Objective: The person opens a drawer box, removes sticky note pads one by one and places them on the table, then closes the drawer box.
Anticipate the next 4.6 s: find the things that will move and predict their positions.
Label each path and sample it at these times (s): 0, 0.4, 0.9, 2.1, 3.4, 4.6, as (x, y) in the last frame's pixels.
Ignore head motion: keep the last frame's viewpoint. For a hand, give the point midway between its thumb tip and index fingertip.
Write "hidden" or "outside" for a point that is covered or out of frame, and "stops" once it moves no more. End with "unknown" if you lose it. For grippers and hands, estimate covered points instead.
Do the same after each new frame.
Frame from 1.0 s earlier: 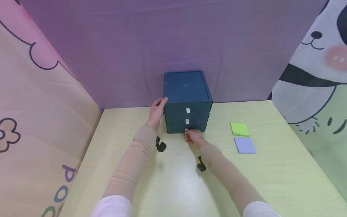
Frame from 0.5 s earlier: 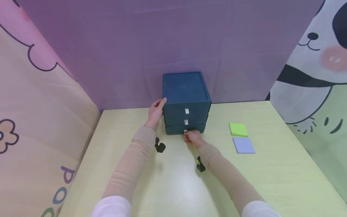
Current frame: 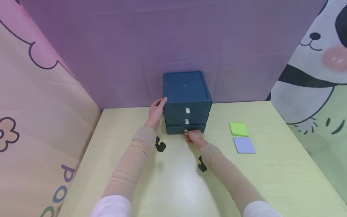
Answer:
right hand: (187, 133) (187, 134) (187, 135) (187, 138) (187, 141) (187, 146)

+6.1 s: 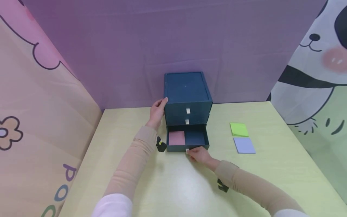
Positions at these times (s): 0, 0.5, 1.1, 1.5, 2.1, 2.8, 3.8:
dark blue drawer with white pull tab: (188, 139) (188, 140) (188, 141) (188, 142) (189, 144) stops
right hand: (188, 154) (189, 157) (189, 160) (190, 161) (190, 164) (191, 167) (192, 175)

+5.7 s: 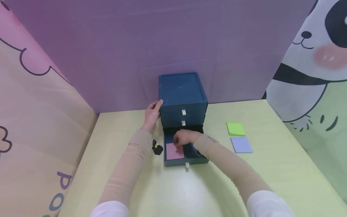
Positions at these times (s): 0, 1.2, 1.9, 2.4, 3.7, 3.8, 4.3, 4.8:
pink sticky note pad: (175, 151) (175, 151) (174, 150) (174, 147) (175, 142) (176, 142) (176, 143) (181, 141)

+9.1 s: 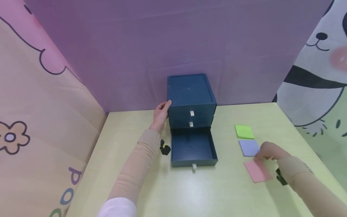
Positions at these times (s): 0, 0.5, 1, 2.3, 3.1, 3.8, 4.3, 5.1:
right hand: (259, 156) (239, 141) (221, 146) (198, 175) (196, 174) (195, 173) (194, 172) (194, 169)

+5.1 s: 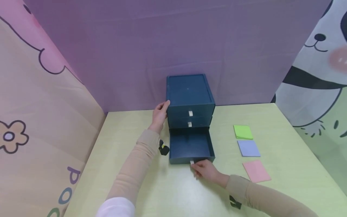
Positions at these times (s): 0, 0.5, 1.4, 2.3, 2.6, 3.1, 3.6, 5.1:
dark blue drawer with white pull tab: (191, 146) (191, 145) (191, 143) (191, 142) (191, 141) (191, 139) (190, 138) (190, 134)
right hand: (193, 169) (193, 166) (191, 161) (191, 159) (191, 158) (191, 152) (191, 150) (190, 142)

